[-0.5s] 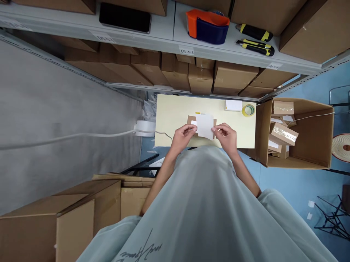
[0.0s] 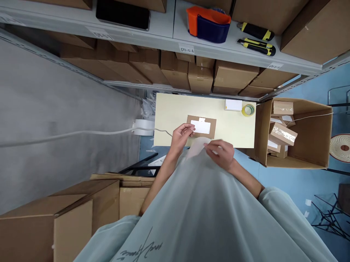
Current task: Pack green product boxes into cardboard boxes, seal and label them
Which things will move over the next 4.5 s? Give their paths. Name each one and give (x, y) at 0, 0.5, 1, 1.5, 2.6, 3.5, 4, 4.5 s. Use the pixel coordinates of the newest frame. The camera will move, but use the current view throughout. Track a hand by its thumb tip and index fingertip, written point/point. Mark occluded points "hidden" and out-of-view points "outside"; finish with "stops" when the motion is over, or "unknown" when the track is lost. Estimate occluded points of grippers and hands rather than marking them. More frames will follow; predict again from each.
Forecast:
white shipping label: (197, 148) (214, 121) (213, 126) (210, 125) (207, 127) stops
left hand: (195, 128)/(194, 128) (199, 126)/(198, 114) (200, 133)/(194, 128) (203, 130)/(199, 126) (203, 130)/(200, 132) (200, 126)/(201, 128) (199, 125)/(201, 128) unknown
right hand: (204, 146)/(203, 149) (221, 124)/(223, 128) (221, 128)/(220, 131) (216, 125)/(216, 127) (208, 132)/(209, 135) (213, 124)/(211, 126) stops

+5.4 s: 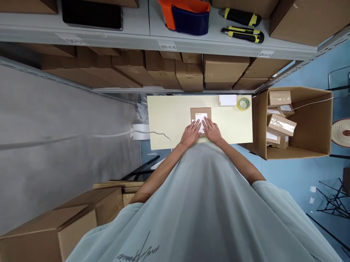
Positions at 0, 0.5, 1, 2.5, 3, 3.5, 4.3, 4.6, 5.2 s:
small brown cardboard box: (201, 122) (201, 122) (201, 122) (195, 125) (191, 120) stops
white shipping label: (201, 122) (201, 122) (201, 126) (195, 125) (191, 119) stops
orange and blue tape dispenser: (184, 16) (184, 16) (184, 16) (184, 16) (184, 16) (184, 16) (183, 13) (184, 16) (199, 112)
left hand: (200, 132)/(202, 123) (197, 126)/(200, 117) (194, 139)/(199, 136) (187, 131)/(179, 125) (186, 126)/(180, 121) (188, 121)/(177, 115) (177, 38)/(170, 15) (178, 25)/outside (176, 113)/(179, 107)
right hand: (204, 128)/(202, 120) (207, 126)/(202, 118) (206, 134)/(202, 131) (206, 132)/(208, 128) (205, 128)/(205, 122) (206, 126)/(206, 120) (188, 16)/(191, 1) (187, 24)/(192, 16) (198, 120)/(201, 117)

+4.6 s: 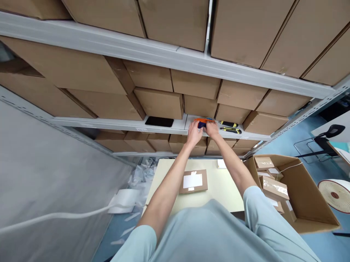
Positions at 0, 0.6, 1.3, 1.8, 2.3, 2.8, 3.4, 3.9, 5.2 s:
orange and blue tape dispenser: (203, 124) (207, 172) (215, 183) (222, 197) (225, 191) (224, 188) (224, 184) (221, 186) (220, 189)
left hand: (201, 128)/(200, 120) (194, 173)/(195, 169) (204, 181)/(205, 181) (203, 196)/(202, 198) (196, 196)/(194, 199) (198, 196)/(198, 198) (199, 194)/(198, 193) (194, 192)/(188, 190) (208, 184)/(192, 174)
right hand: (204, 127)/(206, 124) (207, 179)/(209, 176) (215, 191)/(217, 188) (225, 204)/(227, 203) (226, 198)/(227, 196) (225, 194)/(227, 192) (223, 190)/(225, 188) (221, 192)/(223, 190) (224, 190)/(222, 190)

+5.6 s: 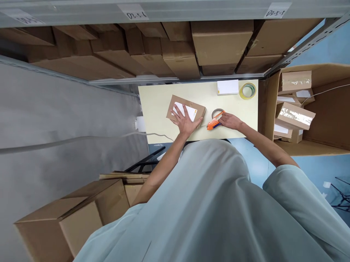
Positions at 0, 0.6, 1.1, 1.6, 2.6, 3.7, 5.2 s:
small brown cardboard box: (186, 112) (187, 112) (187, 112) (186, 114) (185, 117) (189, 122) (189, 123)
white shipping label: (185, 111) (186, 111) (187, 112) (186, 113) (183, 116) (191, 122) (189, 120)
orange and blue tape dispenser: (216, 121) (215, 123) (215, 125) (225, 117) (209, 119) (216, 116) (212, 116)
left hand: (202, 119)/(182, 104) (202, 121)/(184, 105) (204, 122)/(190, 105) unknown
right hand: (220, 122)/(220, 122) (217, 127)/(217, 123) (219, 126)/(217, 126) (225, 121)/(226, 118) (208, 124)/(211, 119) (214, 122)/(216, 114) (211, 121)/(214, 115)

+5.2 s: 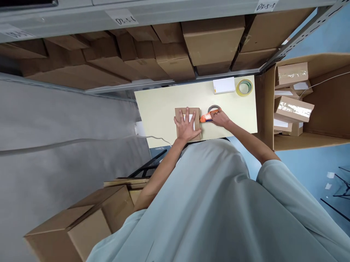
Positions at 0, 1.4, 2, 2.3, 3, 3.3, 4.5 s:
small brown cardboard box: (188, 124) hidden (185, 126) (184, 126) (182, 127) (182, 127) (177, 128)
white shipping label: (188, 121) hidden (184, 121) (183, 122) (182, 126) (183, 126) (180, 126)
orange and blue tape dispenser: (211, 115) (209, 119) (213, 120) (210, 119) (221, 106) (207, 107) (207, 96)
right hand: (209, 120)/(212, 114) (211, 124)/(210, 122) (211, 124)/(215, 122) (209, 125)/(213, 120) (221, 110)/(222, 104) (208, 111)/(208, 107) (203, 101)/(213, 98)

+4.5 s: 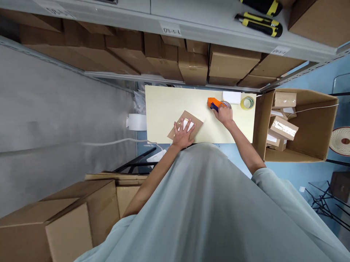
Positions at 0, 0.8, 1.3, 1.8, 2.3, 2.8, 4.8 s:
small brown cardboard box: (185, 129) (179, 126) (179, 126) (183, 124) (185, 119) (196, 118) (199, 118)
white shipping label: (186, 127) (178, 126) (178, 126) (183, 125) (182, 112) hidden (199, 118)
orange and blue tape dispenser: (217, 105) (211, 54) outside stops
left hand: (193, 139)/(196, 124) (206, 63)/(184, 23) (187, 37)/outside (190, 138)/(176, 134) (184, 131)/(176, 126) (189, 119)/(181, 117) (189, 122)/(184, 115)
right hand: (214, 109)/(222, 108) (210, 68)/(215, 55) (204, 4)/outside (203, 124)/(204, 118) (202, 118)/(204, 111) (210, 120)/(214, 116) (211, 125)/(214, 118)

